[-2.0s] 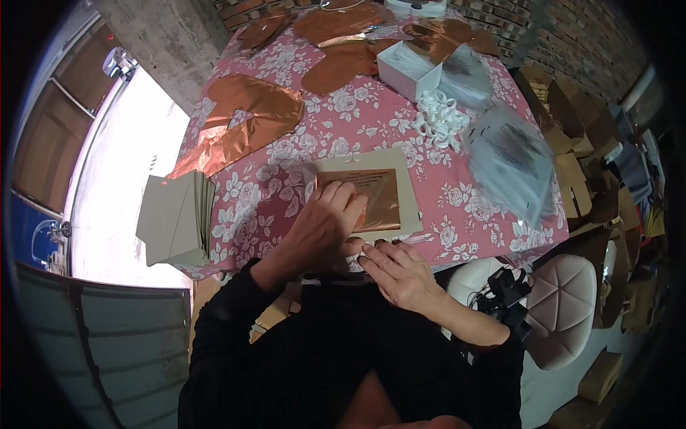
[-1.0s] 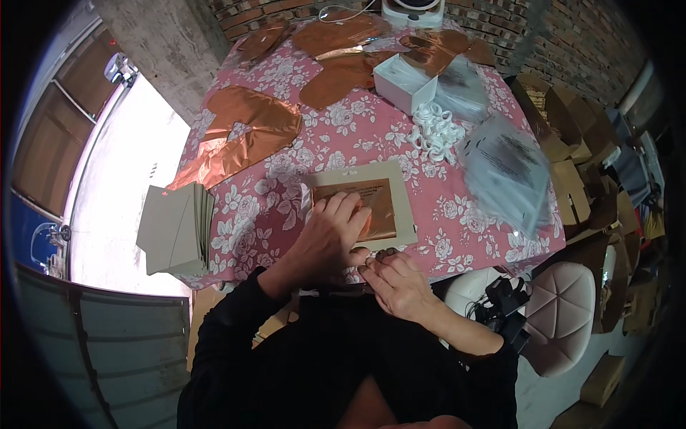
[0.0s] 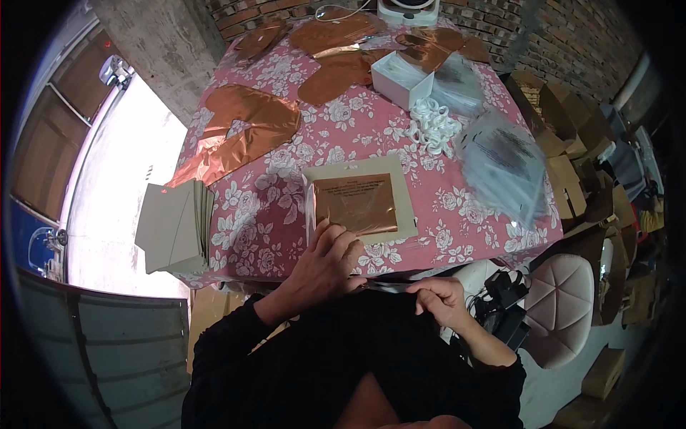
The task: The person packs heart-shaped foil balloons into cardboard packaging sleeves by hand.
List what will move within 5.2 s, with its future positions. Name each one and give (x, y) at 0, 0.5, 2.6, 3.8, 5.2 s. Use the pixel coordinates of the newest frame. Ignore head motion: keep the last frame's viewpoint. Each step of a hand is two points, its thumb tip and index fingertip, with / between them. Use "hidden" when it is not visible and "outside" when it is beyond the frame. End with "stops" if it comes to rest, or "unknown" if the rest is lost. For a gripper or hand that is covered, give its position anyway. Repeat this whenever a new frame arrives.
clear sleeve with cardboard and folded copper balloon: (357, 202) (361, 253) (371, 275) (385, 258) (391, 257)
left hand: (360, 280)/(361, 250) (343, 305)/(353, 295) (328, 231)/(325, 242) (335, 242)/(333, 246) (343, 246)/(334, 253)
right hand: (420, 294)/(408, 292) (432, 273)/(401, 281) (413, 275)/(410, 280) (429, 265)/(429, 276) (432, 271)/(431, 280)

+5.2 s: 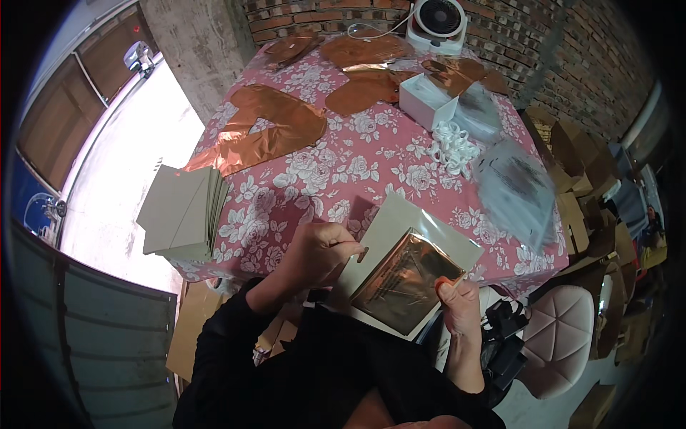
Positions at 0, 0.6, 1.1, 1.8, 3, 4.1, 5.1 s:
clear sleeve with cardboard and folded copper balloon: (405, 268) (405, 277) (403, 280) (423, 261) (387, 239) (388, 240) (379, 185)
left hand: (358, 251)/(349, 258) (353, 264)/(351, 272) (361, 276)/(350, 278) (350, 264)/(345, 270) (403, 288)/(412, 251) (374, 258)/(368, 223) (350, 218)/(347, 201)
right hand: (444, 286)/(442, 296) (442, 292)/(437, 292) (441, 294)/(436, 295) (460, 281)/(451, 284) (411, 291)/(392, 300) (410, 285)/(391, 293) (460, 225)/(449, 232)

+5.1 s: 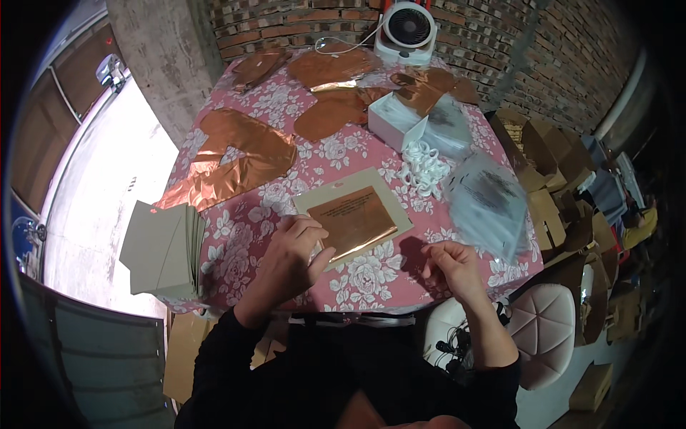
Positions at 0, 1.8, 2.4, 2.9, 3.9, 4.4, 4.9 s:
clear sleeve with cardboard and folded copper balloon: (352, 218) (362, 211) (364, 215) (361, 215) (351, 221) (331, 229) (362, 223)
thin white adhesive backing strip: hidden (423, 226) (411, 247) (406, 239) hidden hidden (427, 181)
left hand: (326, 251)/(323, 236) (357, 242)/(361, 209) (353, 232)/(361, 203) (368, 223)/(376, 197) (391, 219)/(398, 207) (378, 214)/(375, 207) (393, 165)/(395, 163)
right hand: (433, 247)/(422, 254) (439, 229)/(443, 232) (425, 264)/(429, 262) (419, 257)/(424, 255) (405, 218)/(419, 216) (438, 236)/(444, 242) (421, 179)/(427, 163)

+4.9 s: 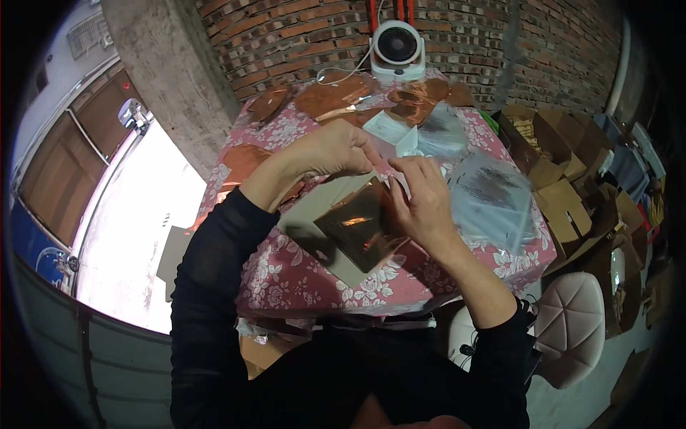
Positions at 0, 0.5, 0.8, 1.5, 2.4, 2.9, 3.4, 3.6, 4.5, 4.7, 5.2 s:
clear sleeve with cardboard and folded copper balloon: (348, 223) (342, 243) (341, 245) (333, 254) (339, 307) (338, 306) (342, 302) (351, 299) (178, 381) hidden hidden
left hand: (370, 171)/(374, 170) (368, 195)/(370, 193) (364, 200)/(367, 196) (273, 205)/(287, 198) (285, 266)/(293, 257) (285, 273)/(286, 265) (282, 263)/(291, 242) (289, 257)/(299, 238) (181, 405)/(181, 401) (226, 412)/(229, 408) (163, 309)/(167, 308)
right hand: (394, 179)/(395, 164) (379, 174)/(378, 166) (375, 177)/(376, 174) (492, 152)/(487, 160) (392, 266)/(378, 266) (433, 239)/(430, 265) (387, 268)/(391, 280) (397, 267)/(396, 279) (335, 275)/(329, 296) (295, 316)/(295, 329) (288, 330)/(281, 328)

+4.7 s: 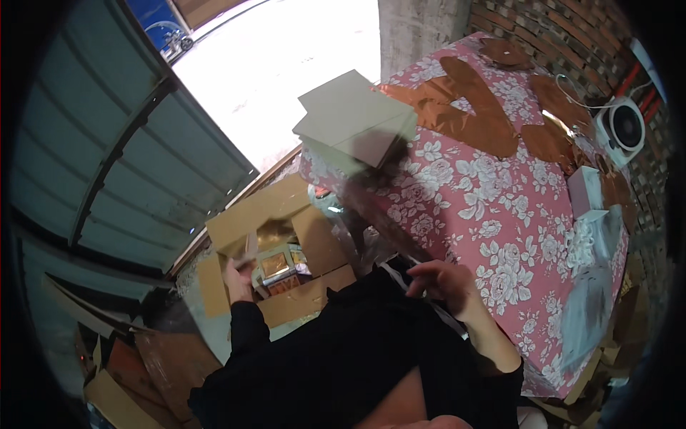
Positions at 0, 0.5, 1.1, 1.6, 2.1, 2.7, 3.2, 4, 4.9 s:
copper foil letter A balloon: (467, 104) (467, 104) (467, 97) (461, 102) (461, 99) outside (534, 14) (508, 215) (539, 228)
left hand: (227, 259)/(234, 258) (275, 137)/(279, 139) (473, 148)/(474, 137) (470, 140)/(467, 139) (467, 136)/(463, 129) outside outside (534, 132)/(522, 123) (526, 289)/(526, 274)
right hand: (441, 272)/(409, 273) (400, 267)/(388, 254) (447, 269)/(445, 236) (458, 232)/(456, 217) (490, 165)/(495, 152) (474, 159)/(489, 151) (493, 139)/(532, 107) (532, 278)/(528, 276) (558, 274)/(546, 260)

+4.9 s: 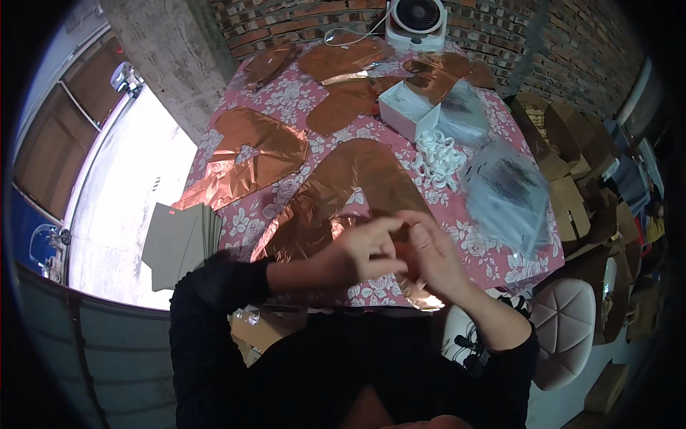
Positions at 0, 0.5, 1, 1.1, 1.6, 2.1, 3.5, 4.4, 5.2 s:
copper foil letter A balloon: (352, 204) (352, 204) (348, 209) (339, 211) (355, 206) stops
left hand: (397, 262)/(393, 245) (266, 302)/(267, 299) (121, 295)/(113, 297) (99, 270)/(93, 272) (274, 82)/(273, 84) (217, 63)/(217, 66) (302, 110)/(307, 104) (320, 126)/(324, 125) (317, 118)/(322, 120)
right hand: (414, 226)/(399, 219) (319, 272)/(307, 248) (354, 212)/(350, 203) (344, 210)/(340, 201) (218, 233)/(217, 215) (200, 291)/(211, 294) (341, 136)/(342, 135) (337, 120)/(345, 125) (341, 127)/(344, 127)

